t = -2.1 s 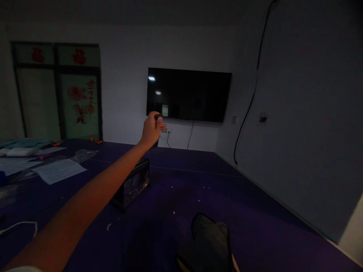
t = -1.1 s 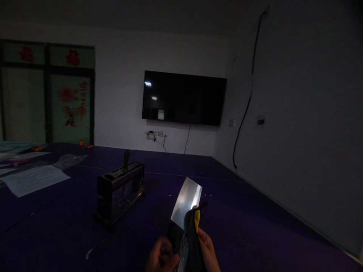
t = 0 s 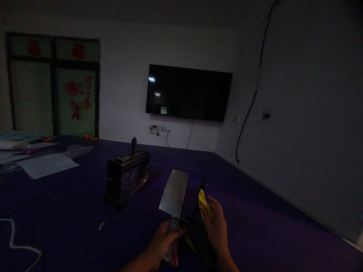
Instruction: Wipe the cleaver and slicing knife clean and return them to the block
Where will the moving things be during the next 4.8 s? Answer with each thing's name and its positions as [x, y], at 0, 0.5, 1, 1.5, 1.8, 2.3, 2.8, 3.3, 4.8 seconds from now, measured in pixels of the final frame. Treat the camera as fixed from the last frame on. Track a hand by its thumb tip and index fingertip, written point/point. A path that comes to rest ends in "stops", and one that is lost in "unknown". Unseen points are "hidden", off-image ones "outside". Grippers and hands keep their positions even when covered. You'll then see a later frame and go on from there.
steel cleaver with grey patterned handle: [174, 202] [176, 204] [175, 202] [175, 204] [175, 204] [175, 201] [182, 208] [174, 203] [184, 212]
yellow and dark grey cleaning cloth: [199, 223] [185, 220] [184, 218] [184, 216] [184, 214] [183, 227] [194, 220] [184, 225] [196, 221]
left hand: [182, 230]/[181, 232] [183, 247]/[183, 239] [183, 246]/[182, 238] [184, 242]/[183, 235] [182, 243]/[182, 234] [182, 241]/[181, 238] [186, 252]/[182, 243] [184, 240]/[179, 234] [186, 256]/[182, 246]
right hand: [203, 208]/[207, 199] [193, 219]/[183, 210] [188, 222]/[179, 209] [186, 241]/[177, 206] [188, 240]/[177, 206] [187, 230]/[170, 215] [197, 220]/[186, 200] [189, 230]/[172, 212] [201, 218]/[193, 198]

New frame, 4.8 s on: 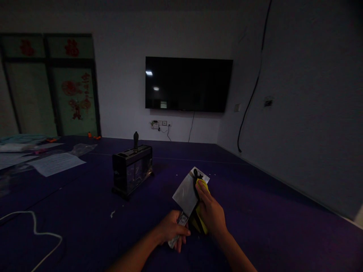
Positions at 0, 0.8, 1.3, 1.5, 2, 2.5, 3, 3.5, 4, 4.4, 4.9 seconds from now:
steel cleaver with grey patterned handle: [188, 198] [186, 196] [190, 199] [190, 199] [190, 198] [191, 191] [190, 191] [190, 189] [191, 193] stops
yellow and dark grey cleaning cloth: [200, 206] [198, 206] [207, 205] [207, 204] [204, 203] [202, 204] [199, 201] [198, 202] [202, 210] [197, 204] [197, 203]
left hand: [192, 236]/[188, 228] [192, 231]/[187, 225] [193, 240]/[189, 231] [192, 240]/[189, 230] [193, 239]/[188, 231] [191, 236]/[189, 235] [190, 237]/[190, 232] [191, 236]/[190, 231] [191, 236]/[189, 237] stops
right hand: [205, 203]/[196, 185] [201, 206]/[190, 189] [210, 200]/[206, 183] [210, 201]/[205, 183] [207, 203]/[198, 185] [189, 212]/[176, 203] [188, 208]/[180, 194] [191, 208]/[179, 195] [182, 215]/[172, 207] [193, 206]/[182, 194] [194, 212]/[180, 196]

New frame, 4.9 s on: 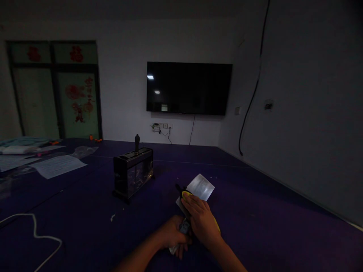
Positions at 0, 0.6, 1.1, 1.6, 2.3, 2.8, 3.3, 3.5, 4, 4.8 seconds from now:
steel cleaver with grey patterned handle: [194, 196] [196, 198] [196, 206] [198, 199] [197, 206] [196, 206] [198, 211] [198, 210] [197, 206] [200, 211]
yellow and dark grey cleaning cloth: [198, 207] [204, 214] [202, 212] [201, 213] [205, 211] [200, 212] [213, 209] [212, 207] [209, 214] [217, 208]
left hand: [193, 246]/[190, 242] [193, 245]/[189, 246] [192, 253]/[192, 242] [193, 251]/[191, 245] [190, 254]/[193, 242] [190, 253]/[191, 245] [187, 254]/[192, 246] [188, 254]/[192, 246] [190, 252]/[190, 245] [186, 254]/[190, 249]
right hand: [195, 216]/[180, 200] [189, 217]/[176, 206] [202, 205]/[191, 193] [192, 215]/[178, 207] [207, 203]/[197, 190] [200, 208]/[188, 196] [218, 200]/[210, 185] [214, 202]/[206, 186] [203, 206]/[190, 194] [221, 199]/[214, 183]

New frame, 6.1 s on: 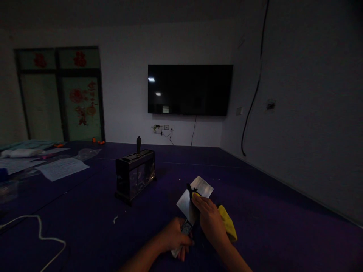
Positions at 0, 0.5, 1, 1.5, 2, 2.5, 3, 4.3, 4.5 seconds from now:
steel cleaver with grey patterned handle: [191, 203] [196, 199] [198, 205] [198, 205] [191, 200] [185, 189] [186, 193] [183, 199] [181, 198]
yellow and dark grey cleaning cloth: [222, 220] [212, 217] [215, 216] [213, 216] [215, 214] [216, 222] [217, 222] [219, 217] [218, 218]
left hand: [197, 246]/[191, 238] [193, 246]/[192, 245] [194, 253]/[192, 246] [192, 252]/[191, 249] [195, 232]/[190, 233] [180, 209]/[175, 207] [185, 213]/[180, 213] [185, 215]/[182, 226] [183, 214]/[180, 228]
right hand: [203, 211]/[190, 199] [190, 220]/[176, 212] [199, 210]/[187, 200] [200, 210]/[187, 199] [218, 204]/[210, 189] [213, 206]/[206, 191] [212, 207]/[205, 191] [199, 211]/[186, 200] [198, 213]/[184, 201]

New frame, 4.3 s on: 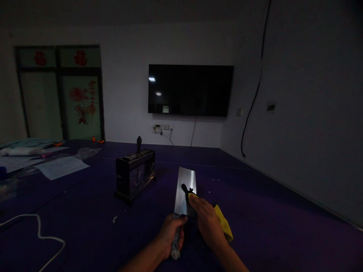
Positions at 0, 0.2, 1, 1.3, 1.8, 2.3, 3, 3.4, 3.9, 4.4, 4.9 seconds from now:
steel cleaver with grey patterned handle: [184, 199] [182, 198] [183, 198] [189, 203] [184, 199] [183, 199] [195, 210] [197, 212] [189, 203] [182, 198] [187, 200]
yellow and dark grey cleaning cloth: [220, 218] [218, 219] [219, 219] [224, 220] [220, 219] [219, 219] [212, 209] [213, 209] [222, 219] [215, 219] [216, 219]
left hand: [186, 216]/[183, 226] [184, 215]/[180, 229] [183, 215]/[177, 230] [187, 221]/[179, 233] [184, 216]/[178, 229] [183, 215]/[177, 226] [190, 229]/[178, 239] [190, 233]/[180, 240] [186, 224]/[179, 235] [181, 215]/[175, 227] [186, 221]/[179, 232]
right hand: [200, 212]/[187, 201] [199, 214]/[185, 202] [199, 213]/[186, 204] [207, 209]/[194, 196] [201, 212]/[187, 201] [199, 213]/[185, 204] [215, 205]/[206, 188] [217, 205]/[210, 187] [206, 209]/[194, 197] [194, 218]/[179, 211] [196, 215]/[183, 207]

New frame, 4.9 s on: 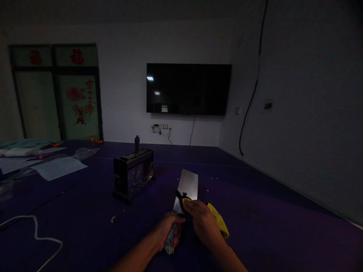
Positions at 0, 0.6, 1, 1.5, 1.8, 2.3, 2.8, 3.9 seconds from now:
steel cleaver with grey patterned handle: [185, 198] [194, 210] [193, 209] [193, 209] [195, 212] [194, 211] [188, 198] [190, 198]
yellow and dark grey cleaning cloth: [214, 216] [207, 209] [206, 209] [206, 208] [208, 209] [205, 210] [215, 217] [214, 218]
left hand: [184, 219]/[177, 231] [189, 236]/[179, 237] [189, 236]/[178, 239] [189, 235]/[181, 235] [190, 241]/[180, 241] [191, 238]/[184, 235] [185, 225]/[182, 228] [186, 230]/[181, 235]
right hand: [194, 213]/[181, 205] [212, 203]/[203, 189] [210, 205]/[202, 188] [208, 206]/[198, 191] [212, 203]/[205, 188] [209, 204]/[201, 189] [195, 215]/[181, 205] [194, 214]/[180, 204]

